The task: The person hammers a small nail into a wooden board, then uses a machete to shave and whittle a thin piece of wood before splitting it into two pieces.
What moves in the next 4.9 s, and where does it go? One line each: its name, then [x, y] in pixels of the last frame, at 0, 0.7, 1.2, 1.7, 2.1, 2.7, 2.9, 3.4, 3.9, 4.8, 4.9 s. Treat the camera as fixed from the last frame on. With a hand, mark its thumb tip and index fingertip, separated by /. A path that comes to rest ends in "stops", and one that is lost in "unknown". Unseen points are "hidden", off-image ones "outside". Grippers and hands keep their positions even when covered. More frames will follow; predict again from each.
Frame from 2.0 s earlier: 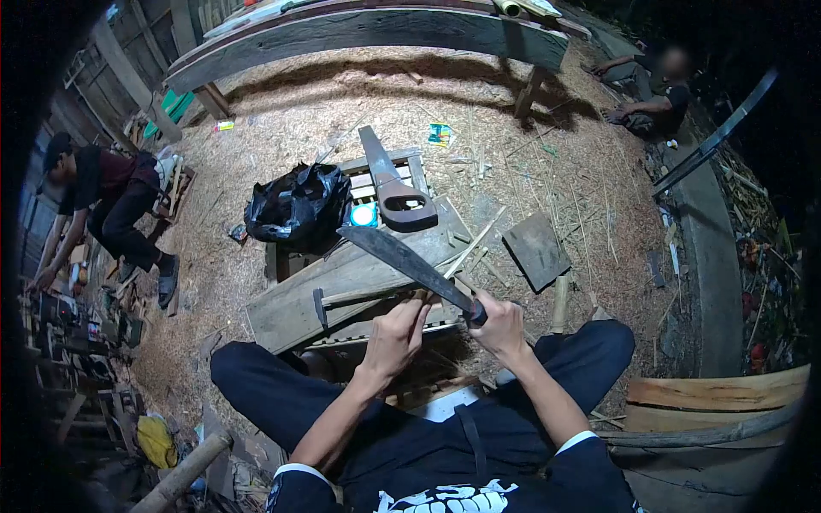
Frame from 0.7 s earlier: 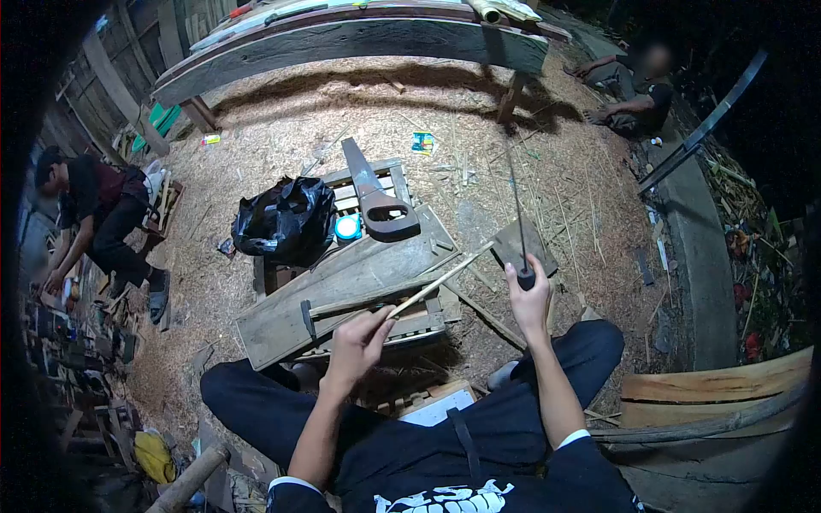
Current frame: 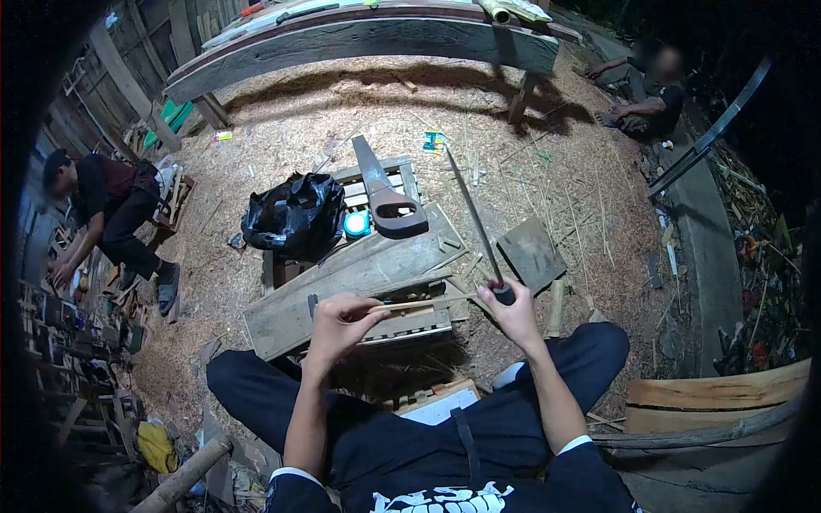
machete with dark handle: [481, 233] [462, 249] [440, 244] [421, 269] [408, 286] [411, 290] [421, 286] [429, 264] [438, 264] [430, 285] [452, 250]
thin wooden stick: [421, 304] [359, 278] [383, 245] [439, 247] [440, 260] [440, 265] [447, 266] [443, 258] [435, 264] [438, 266] [432, 272]
left hand: [383, 310]/[379, 299] [398, 295]/[378, 267] [377, 291]/[386, 280] [416, 299]/[411, 304] [408, 308]/[402, 313] [409, 313]/[403, 315] [411, 312]/[407, 311] [410, 309]/[407, 297] [399, 319]/[398, 305] stops
right hand: [480, 286]/[487, 288] [425, 309]/[437, 308] [455, 305]/[469, 295] [450, 307]/[463, 289] [453, 303]/[458, 295] [455, 295]/[465, 295] [468, 293]/[475, 291] [465, 295]/[475, 290] [472, 288]/[483, 284] [473, 304]/[477, 294] [490, 282]/[494, 274]

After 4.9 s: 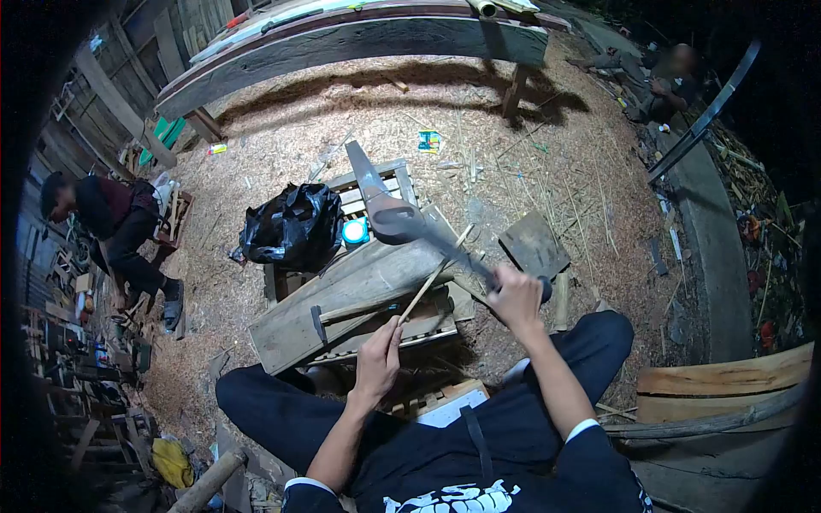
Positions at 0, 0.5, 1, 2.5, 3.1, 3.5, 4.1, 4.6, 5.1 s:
machete with dark handle: [453, 253] [469, 240] [492, 232] [460, 243] [446, 254] [436, 253] [421, 286] [410, 302] [467, 235]
thin wooden stick: [434, 277] [435, 273] [443, 272] [403, 266] [399, 282] [407, 280] [408, 289] [417, 283] [418, 288]
left hand: [400, 329]/[399, 315] [399, 325]/[397, 311] [399, 324]/[398, 309] [399, 318]/[393, 285] [396, 315]/[399, 304] [402, 313]/[404, 308] [401, 316]/[401, 314] [406, 316]/[408, 308] [404, 322]/[415, 322]
right hand: [492, 283]/[496, 274] [500, 273]/[508, 269] [514, 268]/[519, 262] [478, 284]/[492, 293] [459, 299]/[474, 304] [459, 301]/[474, 302] [462, 310]/[474, 305] [459, 317]/[465, 310] [485, 281]/[493, 277]

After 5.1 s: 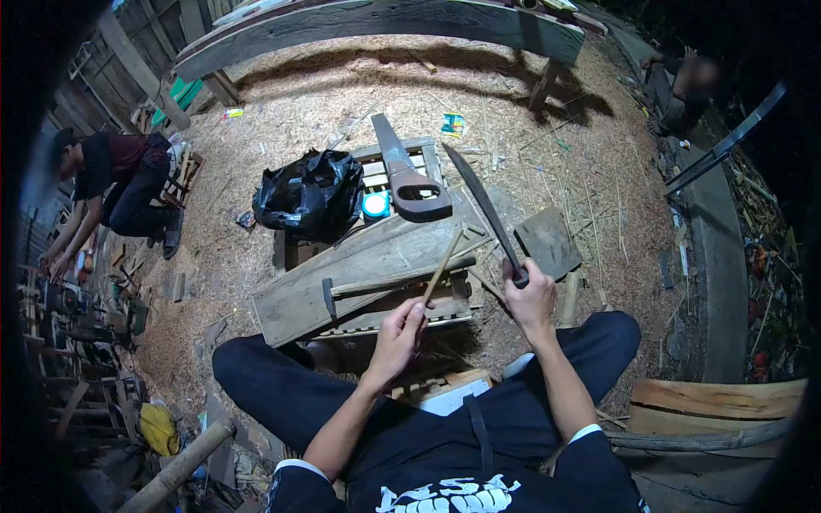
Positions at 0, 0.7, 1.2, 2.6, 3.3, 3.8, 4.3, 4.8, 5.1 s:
machete with dark handle: [494, 221] [420, 290] [491, 226] [443, 269] [433, 294] [467, 247] [455, 271] [507, 230] [474, 252]
thin wooden stick: [440, 269] [445, 269] [425, 260] [459, 254] [457, 264] [450, 269] [455, 268] [445, 259] [443, 258]
left hand: [423, 303]/[433, 304] [420, 306]/[417, 314] [415, 296]/[428, 299] [434, 299]/[432, 297] [430, 306]/[429, 304] [431, 309]/[426, 302] [430, 308]/[428, 301] [423, 304]/[428, 308] [425, 302]/[434, 310]
right hand: [507, 270]/[516, 267] [469, 293]/[475, 291] [511, 275]/[519, 271] [487, 291]/[493, 286] [486, 296]/[493, 295] [504, 279]/[510, 276] [502, 290]/[507, 289] [526, 276]/[533, 271] [514, 294]/[522, 283]

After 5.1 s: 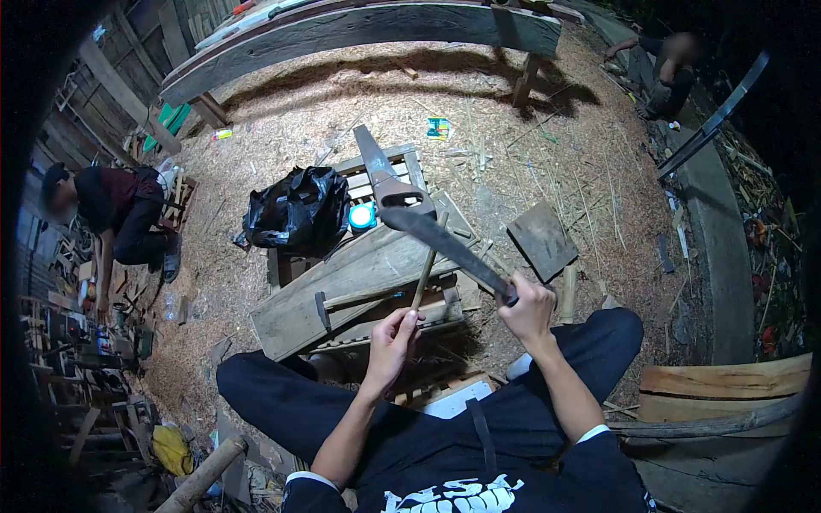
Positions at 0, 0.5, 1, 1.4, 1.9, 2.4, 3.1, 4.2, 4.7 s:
machete with dark handle: [460, 255] [445, 267] [476, 229] [412, 296] [412, 293] [426, 276] [448, 249] [418, 301] [419, 294]
left hand: [413, 308]/[424, 316] [415, 316]/[411, 308] [401, 314]/[401, 304] [414, 321]/[414, 316] [414, 318]/[409, 325] [422, 310]/[421, 310] [415, 315]/[415, 316] [417, 316]/[418, 309] [424, 315]/[422, 327]
right hand: [504, 294]/[511, 283] [488, 290]/[491, 282] [500, 283]/[507, 278] [461, 314]/[466, 306] [462, 314]/[467, 308] [472, 297]/[477, 298] [483, 283]/[491, 277] [468, 315]/[472, 307] [469, 307]/[477, 299]

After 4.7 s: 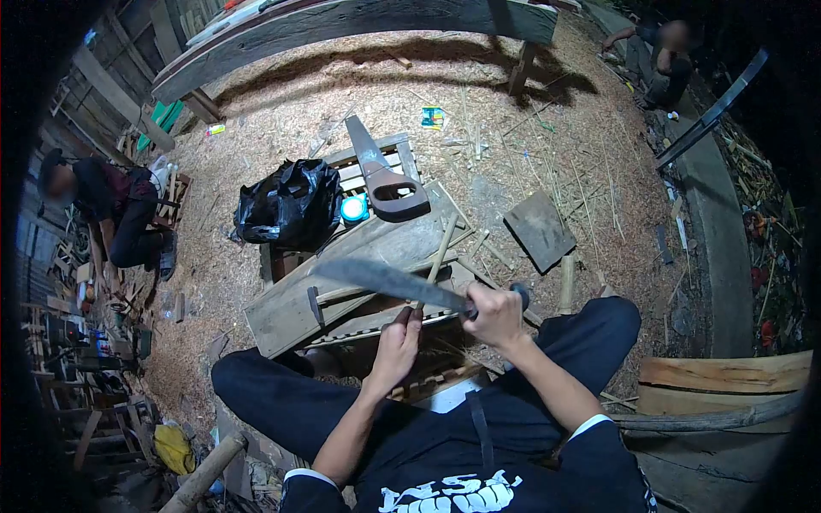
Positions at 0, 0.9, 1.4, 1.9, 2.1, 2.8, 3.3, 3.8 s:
machete with dark handle: [413, 287] [476, 221] [454, 200] [448, 214] [451, 218] [466, 209] [471, 204] [538, 211]
thin wooden stick: [437, 260] [429, 291] [409, 298] [407, 305] [413, 309] [430, 299] [433, 290] [496, 285]
left hand: [418, 309]/[417, 321] [421, 312]/[427, 297] [406, 302]/[410, 284] [408, 315]/[408, 295] [413, 314]/[407, 297] [427, 304]/[424, 288] [431, 299]/[424, 281] [487, 275]/[488, 254]
right hand: [464, 300]/[472, 292] [444, 276]/[440, 273] [413, 303]/[405, 287] [410, 310]/[407, 297] [417, 311]/[412, 299] [437, 301]/[435, 282] [488, 289]/[448, 287] [556, 282]/[501, 288]

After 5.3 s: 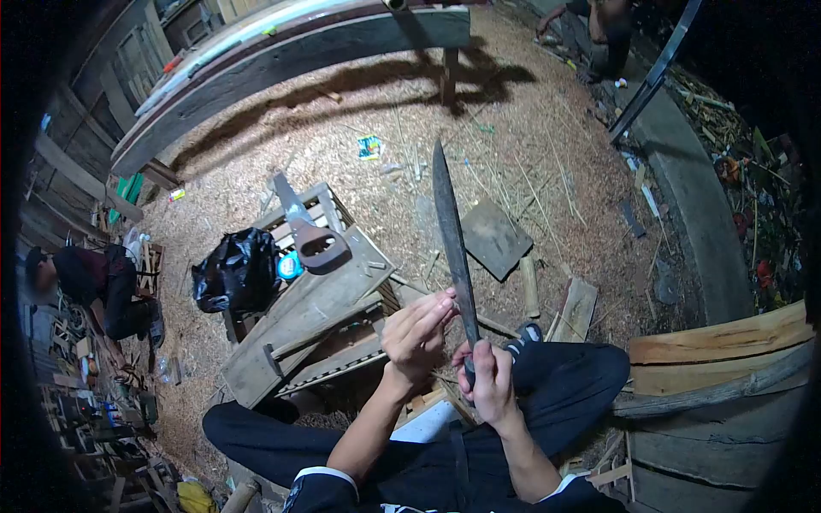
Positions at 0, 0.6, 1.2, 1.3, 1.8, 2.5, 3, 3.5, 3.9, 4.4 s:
machete with dark handle: [458, 263] [366, 286] [339, 296] [338, 297] [331, 304] [335, 295] [332, 291] stops
thin wooden stick: [452, 308] [368, 342] [355, 369] [354, 370] [351, 369] [351, 365] stops
left hand: [445, 307]/[446, 297] [373, 346]/[367, 335] [348, 343]/[346, 328] [346, 344]/[344, 328] [345, 341]/[340, 332] [350, 338]/[341, 328] [346, 338]/[340, 327] [347, 337]/[340, 326] [344, 339]/[339, 328] [349, 331]/[339, 324]
right hand: [477, 337]/[454, 363] [415, 394]/[401, 415] [389, 380]/[386, 411] [386, 381]/[383, 411] [378, 384]/[384, 412] [379, 383]/[388, 410] [380, 380]/[389, 409] [381, 370]/[388, 398] [378, 381]/[388, 407] [379, 369]/[386, 394]

